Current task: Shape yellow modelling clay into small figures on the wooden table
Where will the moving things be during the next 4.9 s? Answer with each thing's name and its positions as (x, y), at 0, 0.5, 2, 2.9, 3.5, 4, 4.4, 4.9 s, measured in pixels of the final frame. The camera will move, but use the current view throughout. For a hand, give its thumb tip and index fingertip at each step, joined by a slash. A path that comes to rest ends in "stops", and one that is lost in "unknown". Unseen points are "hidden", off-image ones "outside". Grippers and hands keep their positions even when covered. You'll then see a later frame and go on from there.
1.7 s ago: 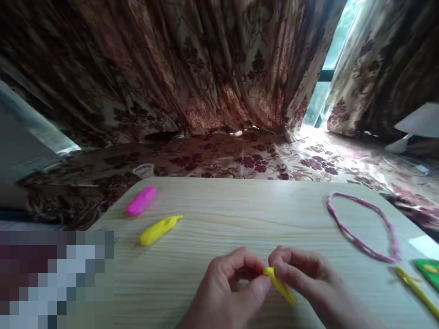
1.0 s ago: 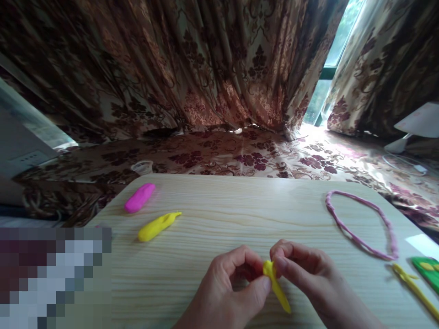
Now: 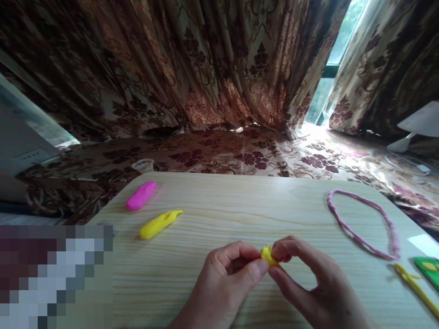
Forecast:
left hand: (270, 261)/(273, 265) (270, 262)/(273, 267) (265, 255)/(263, 269) (258, 247)/(261, 270) (265, 256)/(265, 263) (262, 256)/(267, 268) (267, 261)/(270, 265) (269, 261)/(275, 261)

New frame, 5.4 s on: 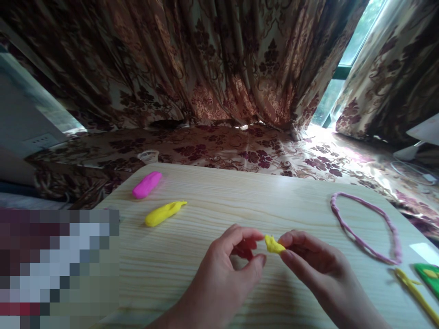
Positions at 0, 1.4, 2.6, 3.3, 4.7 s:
small yellow clay figure: (275, 246) (262, 245) (262, 243) (268, 240) (274, 240)
left hand: (261, 257)/(267, 241) (274, 255)/(279, 253) (271, 256)/(273, 260) (274, 258)/(274, 261) (266, 250)/(268, 270)
right hand: (284, 255)/(280, 251) (277, 258)/(277, 267) (278, 253)/(276, 268) (276, 257)/(274, 270) (281, 254)/(281, 265)

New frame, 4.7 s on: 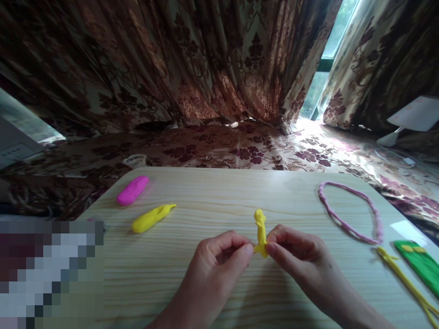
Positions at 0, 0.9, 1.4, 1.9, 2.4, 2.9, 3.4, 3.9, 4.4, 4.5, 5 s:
small yellow clay figure: (261, 234) (251, 237) (254, 241) (264, 257) (257, 262) (256, 263) (261, 265) stops
left hand: (253, 245)/(256, 264) (252, 239)/(257, 241) (259, 250)/(265, 246) (264, 252)/(270, 244) (261, 250)/(263, 257) (260, 249)/(262, 252) (259, 248)/(262, 253) (260, 246)/(262, 250) (260, 248)/(261, 258) (257, 244)/(260, 259) (260, 249)/(257, 254)
right hand: (269, 247)/(269, 257) (263, 252)/(265, 267) (271, 238)/(266, 243) (269, 242)/(269, 256) (267, 250)/(266, 261) (264, 248)/(260, 254) (264, 255)/(264, 264) (266, 250)/(266, 260) (261, 254)/(264, 267) (262, 254)/(263, 267) (265, 248)/(261, 260)

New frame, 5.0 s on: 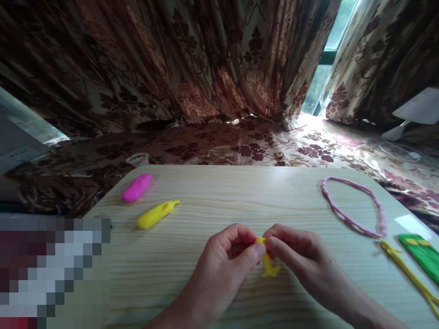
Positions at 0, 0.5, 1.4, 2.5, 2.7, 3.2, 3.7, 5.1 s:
small yellow clay figure: (266, 258) (259, 237) (253, 233) (252, 232) (253, 233) (255, 232) (255, 235) (256, 236)
left hand: (264, 242)/(261, 247) (254, 229)/(258, 238) (251, 230)/(254, 230) (250, 229)/(255, 231) (253, 232)/(256, 232) (251, 231)/(258, 229) (259, 237)/(260, 235) (257, 233)/(262, 231)
right hand: (269, 242)/(265, 253) (263, 250)/(260, 258) (263, 252)/(267, 265) (266, 243)/(259, 246) (266, 244)/(261, 244) (268, 240)/(269, 252) (266, 245)/(262, 245) (271, 239)/(273, 252)

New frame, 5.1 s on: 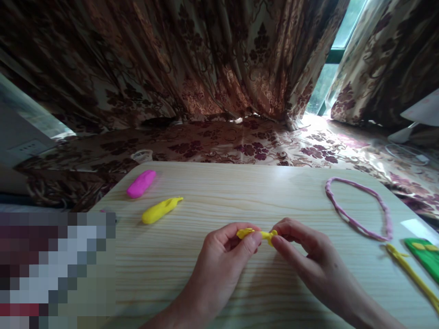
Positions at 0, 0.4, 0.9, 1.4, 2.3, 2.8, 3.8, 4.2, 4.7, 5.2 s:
small yellow clay figure: (259, 235) (259, 235) (260, 237) (262, 234) (267, 248) (269, 248) (272, 262) (273, 263) (272, 258) (273, 257)
left hand: (261, 232)/(266, 229) (260, 235)/(264, 235) (261, 235)/(264, 240) (265, 238)/(268, 232) (270, 239)/(276, 230) (274, 240)/(273, 228) (280, 253)/(286, 243) (283, 255)/(286, 242) (277, 248)/(280, 239) (279, 252)/(280, 239)
right hand: (274, 238)/(276, 251) (280, 233)/(278, 253) (277, 237)/(278, 254) (271, 243)/(269, 256) (279, 231)/(275, 247) (275, 236)/(273, 242) (278, 246)/(274, 245) (279, 246)/(274, 243) (276, 240)/(276, 246) (276, 241)/(276, 249)

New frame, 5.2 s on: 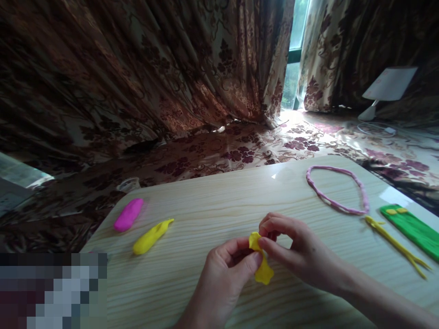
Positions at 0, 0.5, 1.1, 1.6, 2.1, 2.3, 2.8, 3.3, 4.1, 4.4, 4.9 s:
small yellow clay figure: (262, 258) (249, 242) (246, 238) (247, 238) (247, 238) (248, 240) (247, 239) (251, 241) (250, 245) (246, 240) (244, 238)
left hand: (266, 252)/(267, 238) (253, 246)/(250, 240) (244, 238)/(243, 233) (245, 237)/(246, 233) (246, 240)/(246, 236) (247, 241)/(246, 237) (246, 240)/(246, 237) (245, 242)/(252, 246) (254, 247)/(252, 243) (246, 239)/(249, 240) (242, 236)/(247, 240)
right hand: (262, 241)/(263, 249) (260, 245)/(258, 249) (265, 245)/(255, 232) (263, 244)/(252, 235) (264, 244)/(253, 227) (262, 244)/(255, 236) (265, 246)/(252, 226) (266, 246)/(254, 237) (262, 249)/(252, 244) (264, 249)/(253, 231) (264, 244)/(257, 236)

